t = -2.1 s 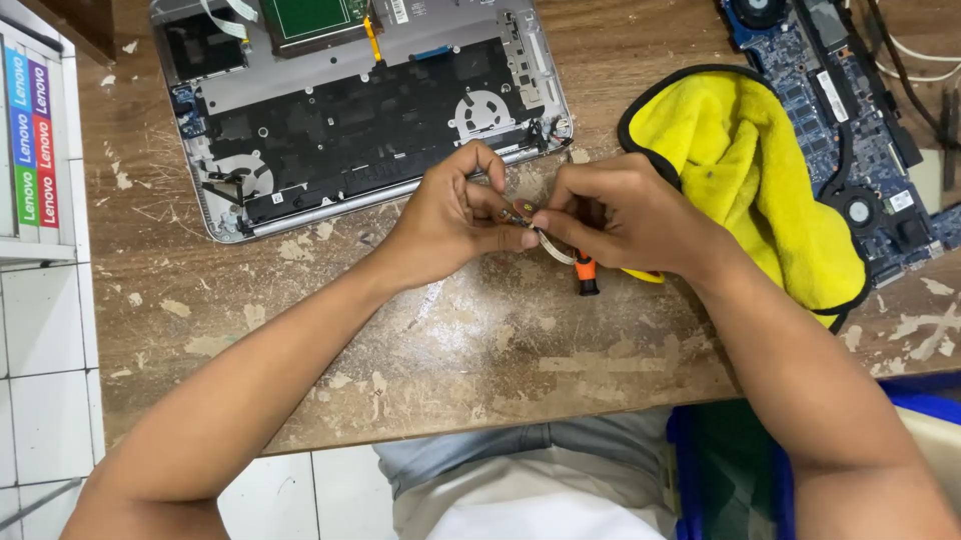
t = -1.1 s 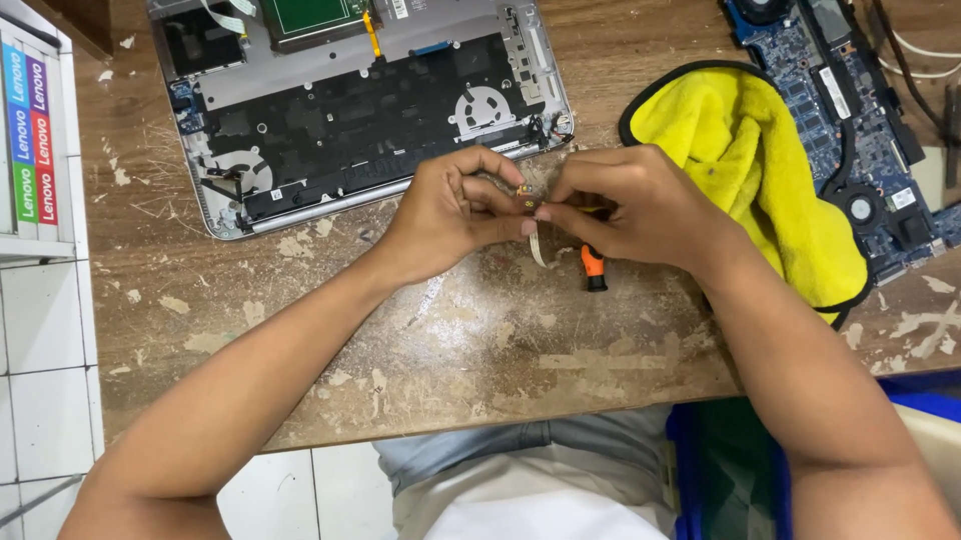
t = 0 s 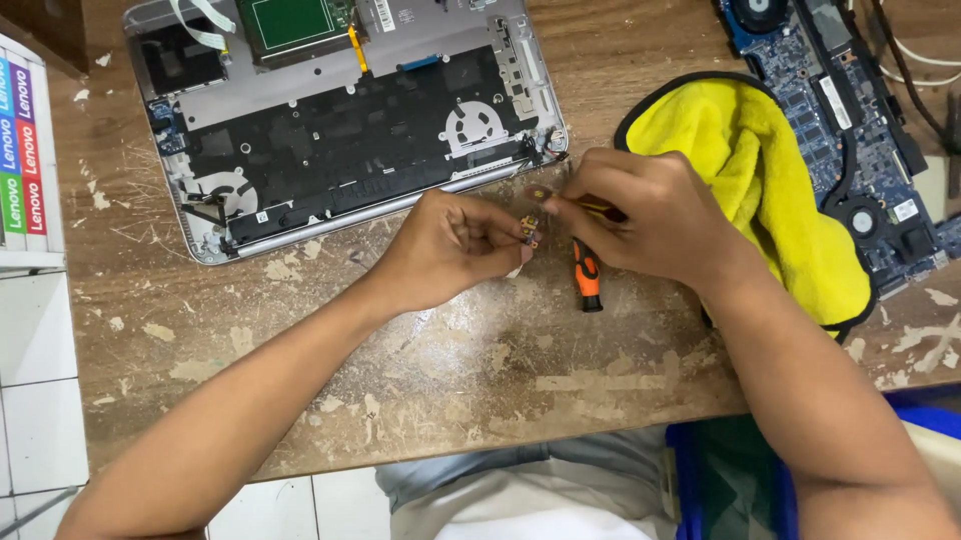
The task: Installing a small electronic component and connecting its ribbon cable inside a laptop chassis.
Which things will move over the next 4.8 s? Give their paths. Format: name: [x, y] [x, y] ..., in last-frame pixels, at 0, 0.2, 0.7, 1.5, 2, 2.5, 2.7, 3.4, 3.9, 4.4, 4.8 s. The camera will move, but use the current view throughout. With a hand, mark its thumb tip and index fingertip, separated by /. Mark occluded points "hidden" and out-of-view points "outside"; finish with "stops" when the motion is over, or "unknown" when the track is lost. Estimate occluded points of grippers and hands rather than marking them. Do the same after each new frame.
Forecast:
yellow-handled toothbrush: [595, 208] [596, 205] [617, 210] [620, 202] [613, 208] [598, 226] [592, 230] [572, 248] [576, 229] [581, 221] [567, 232]
left hand: [526, 262]/[530, 243] [522, 253]/[528, 234] [534, 249]/[532, 255] [530, 260]/[529, 233] [535, 269]/[535, 225] [531, 252]/[530, 211] [528, 246]/[526, 208] [523, 254]/[517, 213] [518, 243]/[514, 204] [519, 241]/[520, 201] [526, 246]/[527, 207]
right hand: [550, 202]/[563, 207] [564, 197]/[569, 196] [550, 247]/[561, 250] [545, 260]/[558, 229] [547, 266]/[557, 240] [586, 218]/[574, 210] [565, 226]/[566, 221] [545, 236]/[556, 250] [546, 220]/[561, 231] [554, 206]/[571, 225] [540, 213]/[549, 238]

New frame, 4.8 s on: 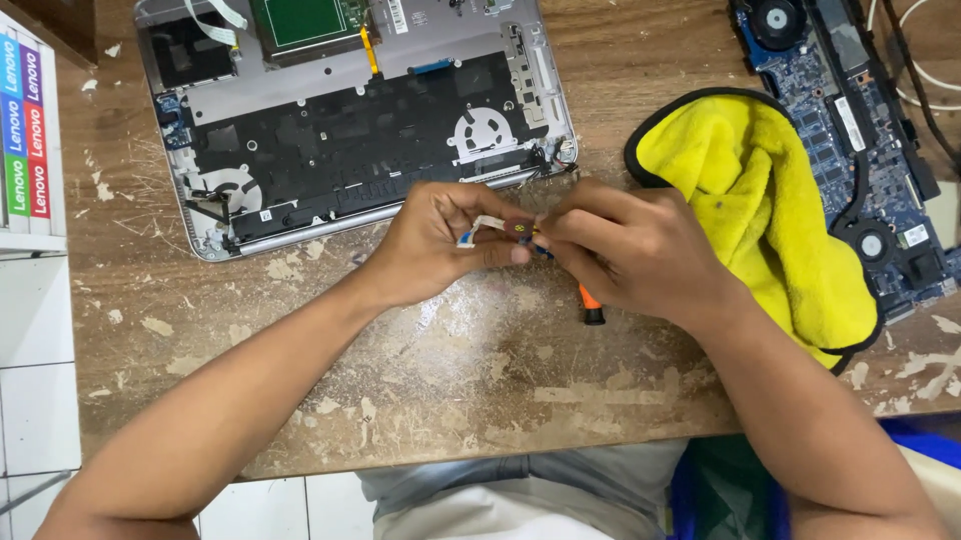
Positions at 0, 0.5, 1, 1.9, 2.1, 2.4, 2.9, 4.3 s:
small blue circuit board with white ribbon cable: [527, 239] [527, 227] [529, 238] [518, 235] [524, 226] [519, 234] [525, 232] [514, 209]
yellow-handled toothbrush: [574, 243] [592, 229] [579, 241] [575, 252] [590, 247] [581, 250] [591, 233] [582, 238]
left hand: [532, 255]/[535, 216] [524, 241]/[528, 205] [527, 248]/[530, 210] [523, 263]/[516, 223] [522, 255]/[511, 218] [523, 260]/[515, 224] [523, 249]/[515, 218] [517, 233]/[520, 198]
right hand: [547, 223]/[556, 248] [565, 212]/[575, 227] [552, 219]/[560, 238] [535, 241]/[546, 258] [547, 236]/[554, 247] [543, 238]/[551, 254] [551, 217]/[553, 235] [537, 226]/[545, 233]

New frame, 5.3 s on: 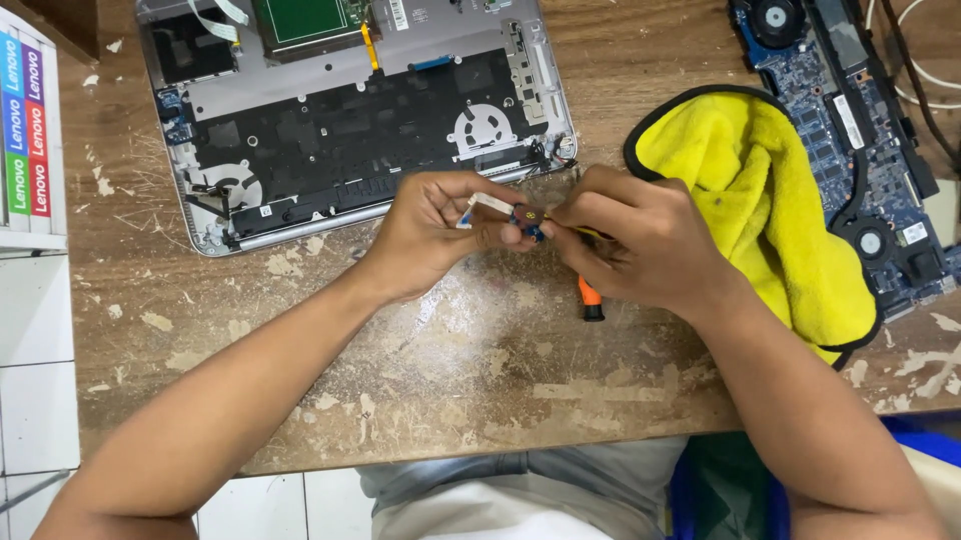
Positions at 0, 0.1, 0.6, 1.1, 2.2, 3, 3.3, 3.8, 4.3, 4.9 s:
yellow-handled toothbrush: [586, 231] [586, 233] [581, 239] [586, 233] [586, 230] [579, 246] [578, 250] [583, 244] [584, 242] [589, 236]
left hand: [524, 234]/[526, 197] [526, 237]/[527, 201] [525, 248]/[529, 212] [518, 225]/[525, 190] [508, 221]/[524, 204] [519, 229]/[527, 212] [519, 242]/[516, 225] [516, 230]/[515, 213] [518, 222]/[523, 205] [517, 227]/[524, 213]
right hand: [549, 220]/[556, 229] [547, 219]/[557, 230] [537, 221]/[551, 239] [548, 223]/[561, 234] [545, 219]/[560, 232] [539, 221]/[549, 241] [531, 230]/[541, 248] [536, 225]/[544, 240] [539, 219]/[546, 237] [547, 217]/[551, 228]

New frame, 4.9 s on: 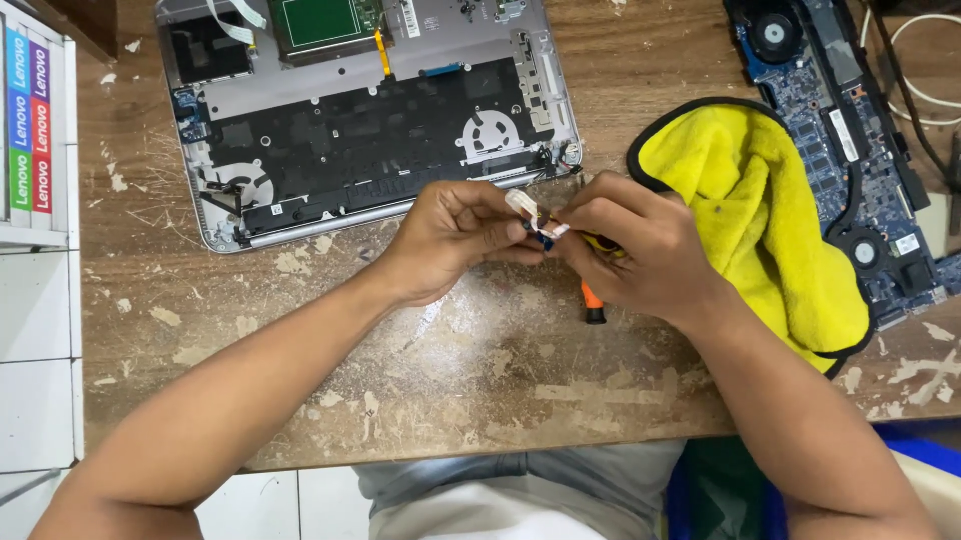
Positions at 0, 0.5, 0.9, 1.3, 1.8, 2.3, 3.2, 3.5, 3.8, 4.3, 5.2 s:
small blue circuit board with white ribbon cable: [539, 234] [536, 230] [533, 219] [536, 237] [532, 218] [528, 218] [532, 229] [534, 234] stops

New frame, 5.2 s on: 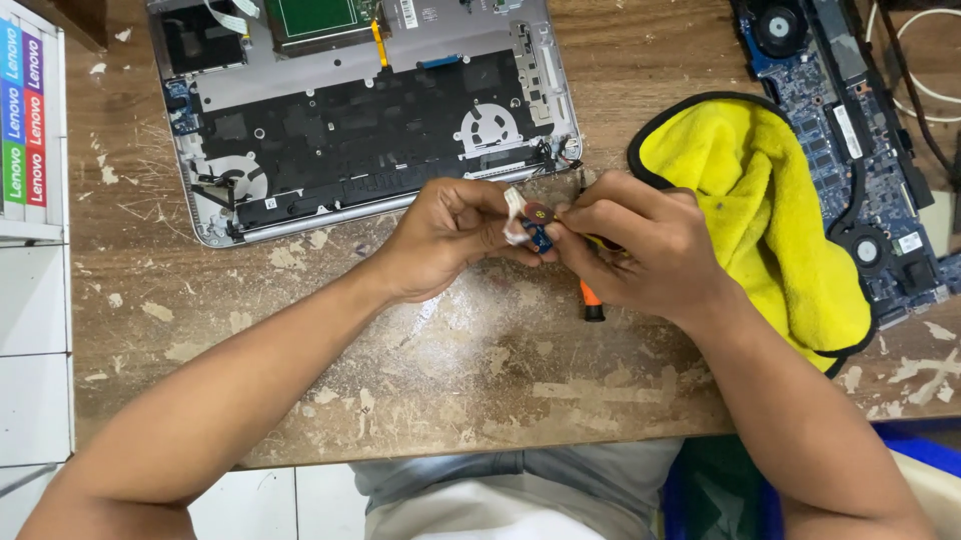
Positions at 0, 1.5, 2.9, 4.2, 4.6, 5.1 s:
small blue circuit board with white ribbon cable: [533, 233] [534, 226] [535, 238] [536, 222] [534, 211] [539, 217]
yellow-handled toothbrush: [595, 239] [592, 235] [592, 241] [600, 239] [609, 243] [614, 232]
left hand: [526, 227]/[537, 221] [523, 224]/[531, 218] [532, 235]/[536, 224] [527, 232]/[542, 198] stops
right hand: [552, 218]/[561, 231] [547, 217]/[558, 232] [546, 220]/[552, 230] [567, 221]/[575, 237] [571, 222]/[587, 242] [570, 211]/[590, 227]

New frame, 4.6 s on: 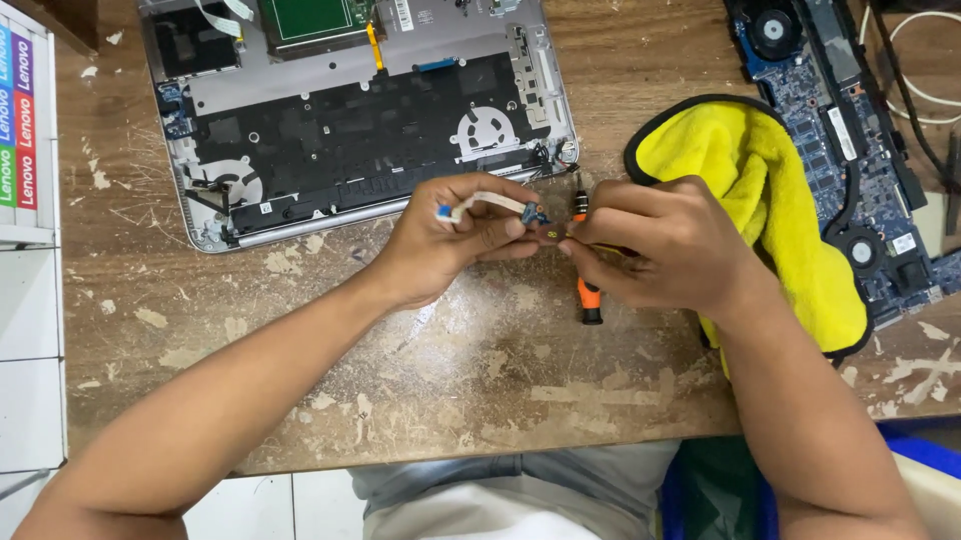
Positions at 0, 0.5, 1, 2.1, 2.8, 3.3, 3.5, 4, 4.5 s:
small blue circuit board with white ribbon cable: [532, 214] [537, 220] [531, 228] [535, 222] [535, 237] [524, 223] [527, 224] [533, 241] [530, 233]
left hand: [522, 229]/[534, 197] [527, 225]/[538, 195] [532, 241]/[546, 211] [522, 227]/[538, 203] [526, 239]/[536, 215] [522, 239]/[530, 211] [519, 238]/[527, 209] [533, 242]/[540, 219] [525, 233]/[537, 206]
right hand: [568, 226]/[585, 246] [567, 215]/[587, 231] [554, 221]/[570, 241] [556, 217]/[576, 228] [547, 226]/[567, 242] [540, 238]/[554, 251] [555, 230]/[567, 242] [553, 227]/[562, 236] [555, 221]/[565, 235]

